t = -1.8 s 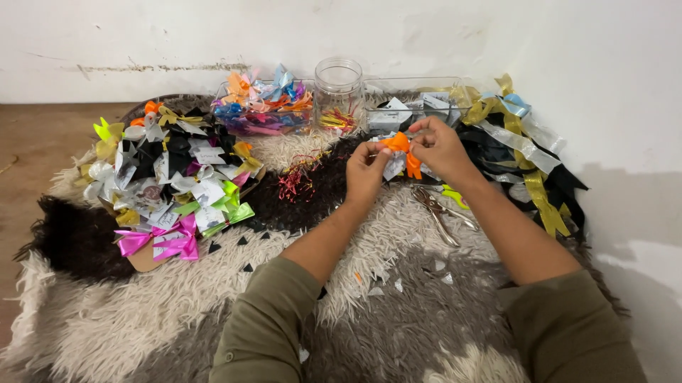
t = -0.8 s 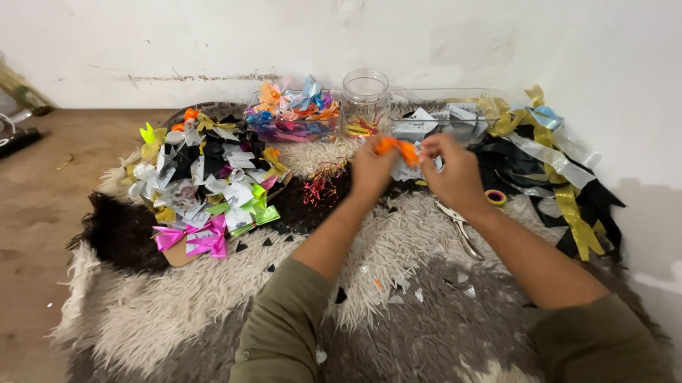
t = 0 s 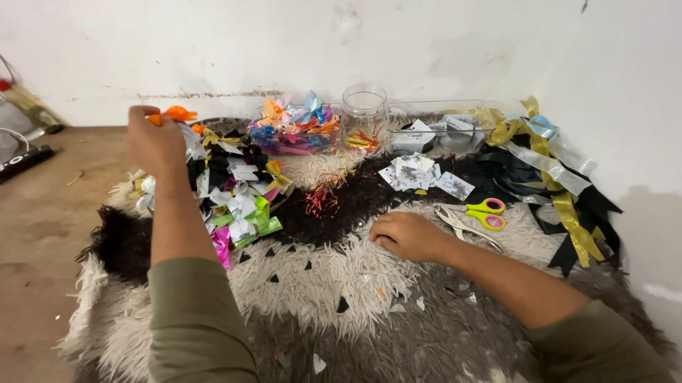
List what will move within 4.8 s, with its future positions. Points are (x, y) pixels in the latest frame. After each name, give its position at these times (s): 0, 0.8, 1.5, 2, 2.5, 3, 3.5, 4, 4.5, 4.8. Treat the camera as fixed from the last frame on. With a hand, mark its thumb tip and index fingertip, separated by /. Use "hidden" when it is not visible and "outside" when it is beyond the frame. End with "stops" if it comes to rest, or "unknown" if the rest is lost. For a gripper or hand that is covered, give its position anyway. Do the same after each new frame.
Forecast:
orange ribbon bow with tag: (170, 116) (182, 142) stops
sheer silver-white ribbon: (547, 166) (547, 166) (528, 155) (512, 152) (451, 140) (418, 195) (411, 177) (397, 179) (422, 168) (426, 168)
left hand: (166, 118)/(157, 112) (399, 196)/(404, 187) (400, 205)/(406, 196) (400, 206)/(406, 196) (406, 186)/(402, 158) (429, 211)/(415, 172) (386, 181)/(397, 181) (371, 174)/(383, 178) (405, 195)/(400, 189) (413, 200)/(407, 191)
right hand: (379, 241)/(380, 242) (393, 243)/(385, 240) (555, 151)/(558, 154) (515, 173)/(539, 166) (477, 152)/(480, 161) (431, 185)/(426, 183) (425, 177)/(423, 163) (408, 188)/(408, 182) (438, 150)/(438, 151) (437, 157)/(438, 150)

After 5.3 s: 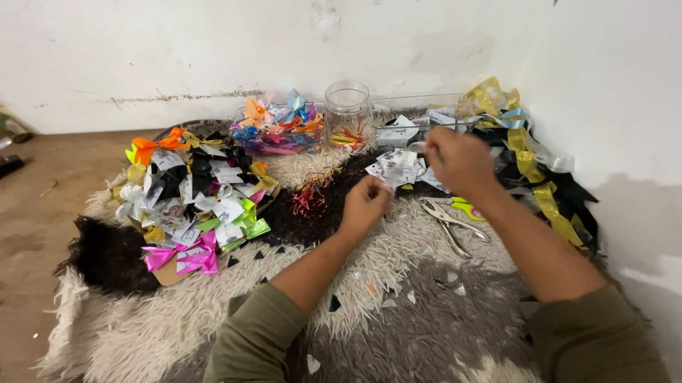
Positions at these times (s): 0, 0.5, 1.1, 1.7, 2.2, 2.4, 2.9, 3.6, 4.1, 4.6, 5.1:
sheer silver-white ribbon: (405, 168) (379, 179) (387, 164) (389, 175) (372, 169) (373, 170) (377, 168) (378, 180) (383, 175) (387, 189) (387, 185)
left hand: (391, 192)/(390, 192) (375, 180)/(373, 178) (390, 196)/(392, 186) (398, 198)/(398, 195) (376, 178)/(378, 175) (375, 179)/(379, 179) (379, 182)/(383, 182) (387, 187)/(385, 184) (392, 193)/(393, 193) stops
right hand: (425, 148)/(431, 147) (385, 193)/(386, 180) (388, 175)/(394, 165) (385, 184)/(393, 173) (392, 190)/(389, 188) (394, 188)/(391, 186) (386, 193)/(386, 178) (384, 184)/(386, 177) (397, 165)/(392, 150) (394, 175)/(398, 178) (398, 172)/(400, 175)

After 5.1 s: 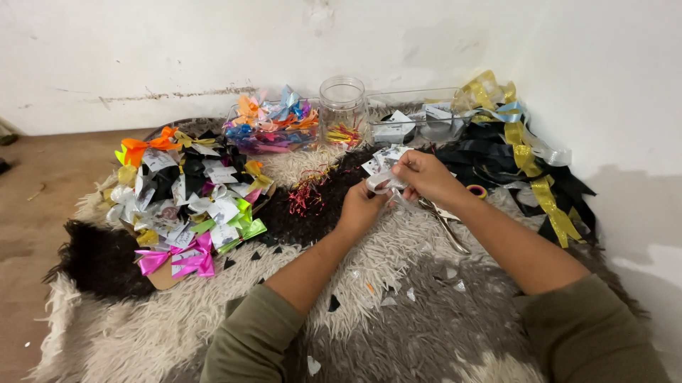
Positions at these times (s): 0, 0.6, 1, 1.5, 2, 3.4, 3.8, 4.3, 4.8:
left hand: (390, 193)/(390, 189) (386, 189)/(387, 184) (387, 189)/(386, 186) (383, 188)/(381, 187) (395, 195)/(385, 173) (381, 182)/(379, 177) (386, 186)/(381, 176) (378, 184)/(374, 180) (377, 187)/(379, 181)
right hand: (395, 169)/(398, 172) (393, 178)/(396, 182) (393, 179)/(395, 181) (390, 182)/(388, 187) (395, 182)/(395, 186) (398, 179)/(393, 180) (397, 180)/(394, 187) (404, 174)/(397, 153) (372, 188)/(360, 187)

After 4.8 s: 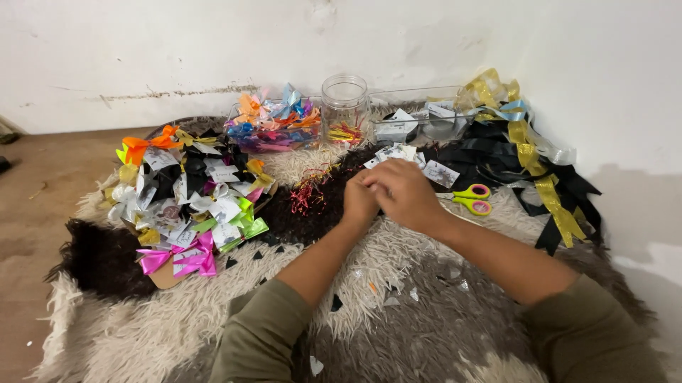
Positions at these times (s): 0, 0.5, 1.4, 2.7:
sheer silver-white ribbon: hidden hidden (402, 187) (382, 186)
red twist tie: hidden hidden (292, 208) (382, 173)
left hand: (381, 185)/(383, 179) (390, 194)/(390, 188) (392, 192)/(393, 190) (380, 176)/(375, 172)
right hand: (377, 186)/(365, 185) (317, 165)/(315, 166) (303, 206)/(310, 206) (392, 184)/(388, 181)

